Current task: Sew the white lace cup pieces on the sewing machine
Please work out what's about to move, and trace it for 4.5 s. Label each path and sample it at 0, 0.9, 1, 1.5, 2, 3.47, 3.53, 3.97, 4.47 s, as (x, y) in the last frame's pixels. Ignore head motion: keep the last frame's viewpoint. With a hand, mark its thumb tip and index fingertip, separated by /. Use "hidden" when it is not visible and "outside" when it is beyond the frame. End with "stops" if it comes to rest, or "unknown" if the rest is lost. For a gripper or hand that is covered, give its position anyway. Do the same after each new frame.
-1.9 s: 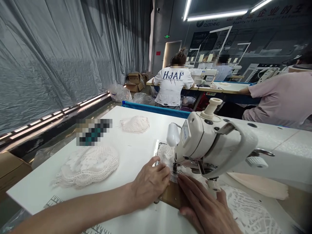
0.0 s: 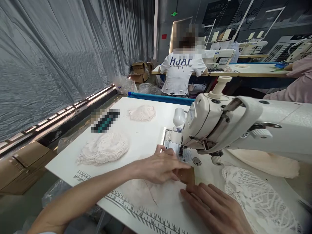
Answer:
white lace cup piece with sheer lining: (151, 187) (151, 187) (152, 185) (160, 161) (162, 145) (162, 138) (161, 137) (148, 155) hidden
left hand: (178, 176)/(192, 168) (174, 165)/(178, 161) (173, 161)/(177, 157) (171, 159)/(170, 164) (173, 146)/(171, 153) (175, 155)/(176, 154) (169, 153)/(171, 149) (144, 172)/(145, 177) unknown
right hand: (200, 200)/(184, 194) (194, 202)/(181, 195) (194, 201)/(180, 192) (188, 185)/(180, 178) (182, 184)/(181, 164) (185, 182)/(183, 165) (186, 182)/(183, 166) (152, 174)/(149, 174) unknown

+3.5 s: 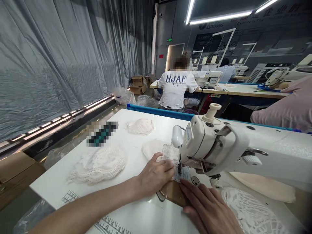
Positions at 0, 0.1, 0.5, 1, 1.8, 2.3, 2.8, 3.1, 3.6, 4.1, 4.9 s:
white lace cup piece with sheer lining: (160, 155) (158, 153) (146, 173) hidden hidden hidden hidden hidden hidden hidden hidden
left hand: (173, 174)/(174, 173) (166, 172)/(168, 167) (140, 194)/(141, 200) unknown
right hand: (184, 206)/(181, 186) (184, 207)/(181, 187) (149, 197)/(146, 196) unknown

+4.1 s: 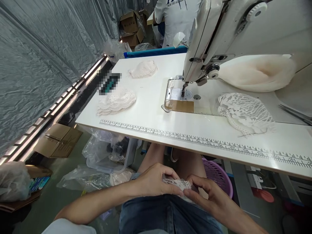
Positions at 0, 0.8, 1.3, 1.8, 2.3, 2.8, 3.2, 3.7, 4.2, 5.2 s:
white lace cup piece with sheer lining: (180, 187) (178, 185) (181, 186) (177, 180) (160, 114) (167, 106) (169, 105) (170, 105) (169, 105) (165, 92)
left hand: (186, 195)/(183, 187) (178, 175)/(170, 176) (178, 178)/(173, 178) (181, 185)/(177, 178) (177, 102)/(175, 104) (186, 96)/(184, 98) (185, 96)/(184, 100) (187, 101)/(184, 101) (186, 101)/(182, 101) (182, 94)/(185, 95)
right hand: (182, 189)/(192, 198) (189, 198)/(190, 201) (188, 195)/(194, 204) (177, 177)/(190, 186) (179, 109)/(190, 120) (197, 102)/(184, 102) (198, 102)/(185, 102) (199, 106)/(186, 105) (199, 107)/(186, 104) (198, 103)/(186, 101)

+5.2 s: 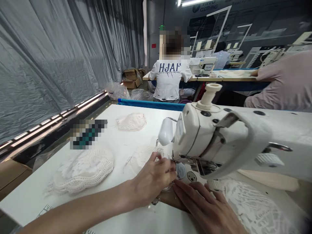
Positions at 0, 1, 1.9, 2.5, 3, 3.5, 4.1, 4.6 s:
white lace cup piece with sheer lining: (149, 166) (147, 166) (149, 163) (150, 160) stops
white patterned lace cup piece: (253, 209) (253, 209) (257, 228) (225, 203) (224, 195) (217, 189) (212, 186) (212, 189)
left hand: (169, 175)/(173, 177) (177, 183)/(170, 183) (176, 177)/(179, 184) (169, 177)/(172, 184) (167, 175)/(171, 185) (167, 174)/(168, 181) (174, 178)/(170, 181) (175, 180)/(171, 181)
right hand: (191, 202)/(174, 186) (194, 204)/(175, 188) (233, 194)/(231, 199) (205, 193)/(189, 186) (197, 189)/(193, 192) (191, 188)/(180, 181) (194, 187)/(181, 182) (195, 195)/(183, 185)

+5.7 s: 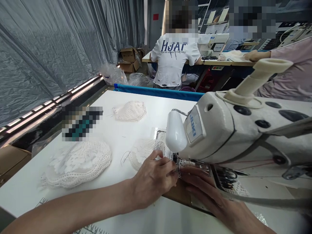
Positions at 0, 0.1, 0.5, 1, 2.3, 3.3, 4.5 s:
left hand: (177, 173)/(174, 176) (177, 174)/(173, 176) (178, 178)/(174, 175) (172, 169)/(170, 178) (179, 178)/(173, 178) (177, 181)/(175, 176) (178, 181)/(174, 176)
right hand: (197, 186)/(182, 176) (194, 188)/(183, 175) (188, 195)/(175, 183) (190, 197)/(178, 184) (198, 187)/(184, 174) (195, 188)/(183, 175) (195, 188)/(183, 175)

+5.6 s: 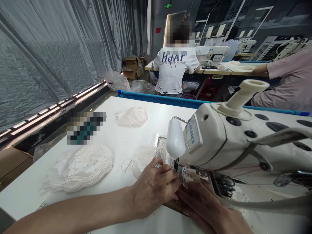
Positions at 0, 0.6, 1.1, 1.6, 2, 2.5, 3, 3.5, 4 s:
left hand: (183, 193)/(175, 185) (181, 194)/(172, 181) (182, 189)/(174, 182) (176, 182)/(177, 183) (180, 187)/(177, 183) (180, 186)/(177, 184) (180, 186)/(177, 184) (181, 191)/(177, 184) (181, 192)/(178, 184)
right hand: (190, 201)/(176, 188) (188, 198)/(175, 189) (189, 202)/(176, 188) (196, 194)/(189, 193) (196, 195)/(184, 185) (198, 194)/(184, 182) (198, 194)/(184, 184) (194, 194)/(182, 182) (197, 197)/(186, 189)

